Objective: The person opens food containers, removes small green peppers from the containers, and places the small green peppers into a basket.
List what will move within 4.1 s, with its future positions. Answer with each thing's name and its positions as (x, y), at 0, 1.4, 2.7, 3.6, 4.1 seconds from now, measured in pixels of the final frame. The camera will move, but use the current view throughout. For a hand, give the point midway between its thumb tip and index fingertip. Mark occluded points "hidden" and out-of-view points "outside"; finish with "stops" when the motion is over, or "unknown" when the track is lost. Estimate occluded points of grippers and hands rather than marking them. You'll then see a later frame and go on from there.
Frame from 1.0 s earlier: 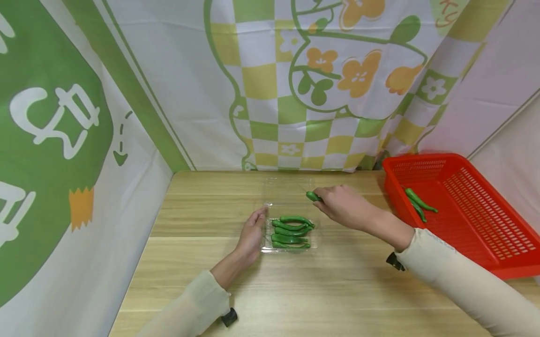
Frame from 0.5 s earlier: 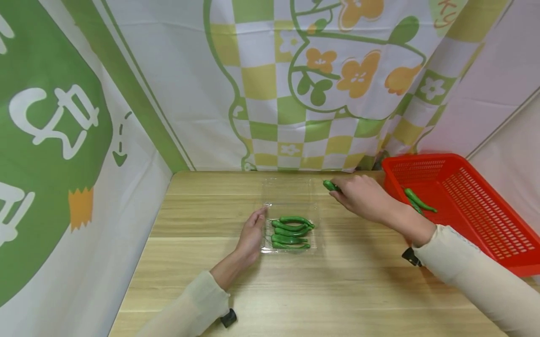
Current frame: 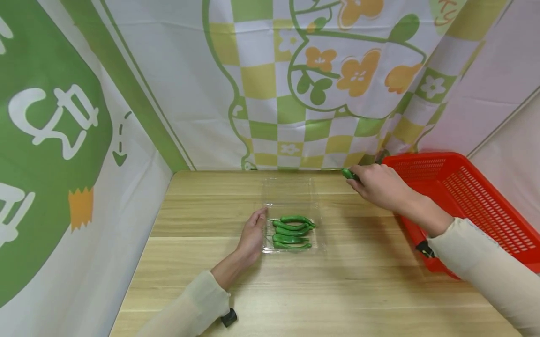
small green pepper: (349, 174) (388, 152) (417, 157) (424, 172) (426, 179)
right hand: (343, 182) (378, 159) (408, 164) (415, 177) (417, 184)

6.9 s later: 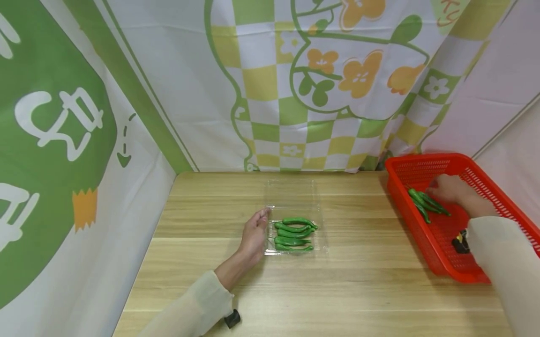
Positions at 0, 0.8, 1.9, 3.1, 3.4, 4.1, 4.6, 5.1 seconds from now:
right hand: (420, 189) (414, 182) (369, 176) (327, 201) (319, 208) (304, 223) (293, 228) (286, 235)

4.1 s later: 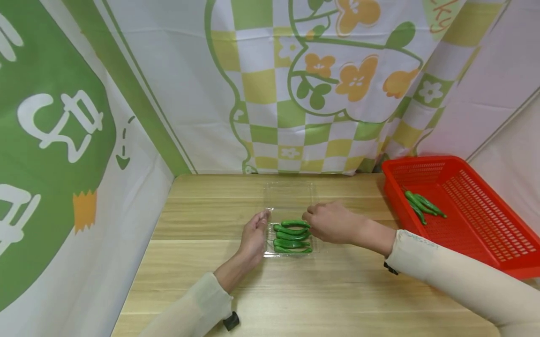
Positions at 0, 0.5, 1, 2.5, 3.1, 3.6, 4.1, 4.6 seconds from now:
small green pepper: (291, 244) (291, 244) (291, 244) (281, 243) (281, 238) (281, 237) (282, 233) (286, 224)
right hand: (302, 225) (291, 230) (284, 236) (280, 238) (281, 238) (280, 235) (283, 231) (287, 226)

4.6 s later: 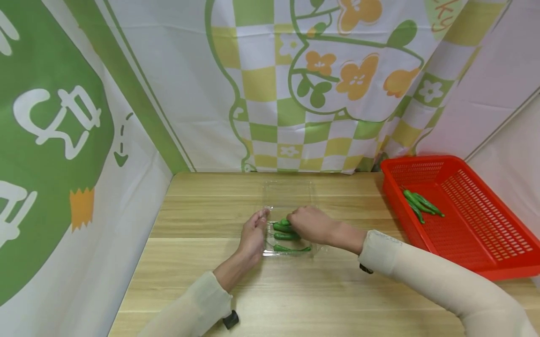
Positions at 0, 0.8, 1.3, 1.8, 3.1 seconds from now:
small green pepper: (285, 223) (301, 206) (317, 195) (336, 186) (387, 159)
right hand: (286, 224) (297, 210) (313, 200) (332, 191) (380, 166)

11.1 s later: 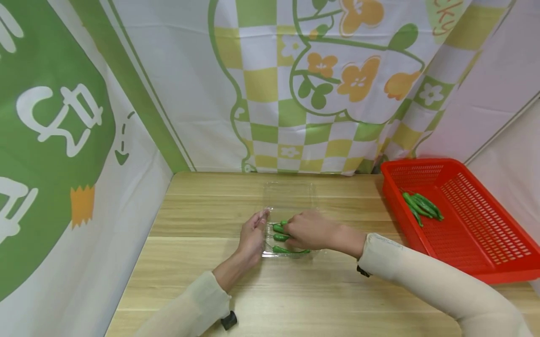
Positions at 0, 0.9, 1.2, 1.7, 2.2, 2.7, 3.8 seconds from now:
small green pepper: (290, 251) (282, 250) (284, 248) (284, 246) (284, 244) (287, 239) (300, 222)
right hand: (282, 240) (277, 248) (279, 247) (282, 244) (282, 244) (284, 242) (299, 226)

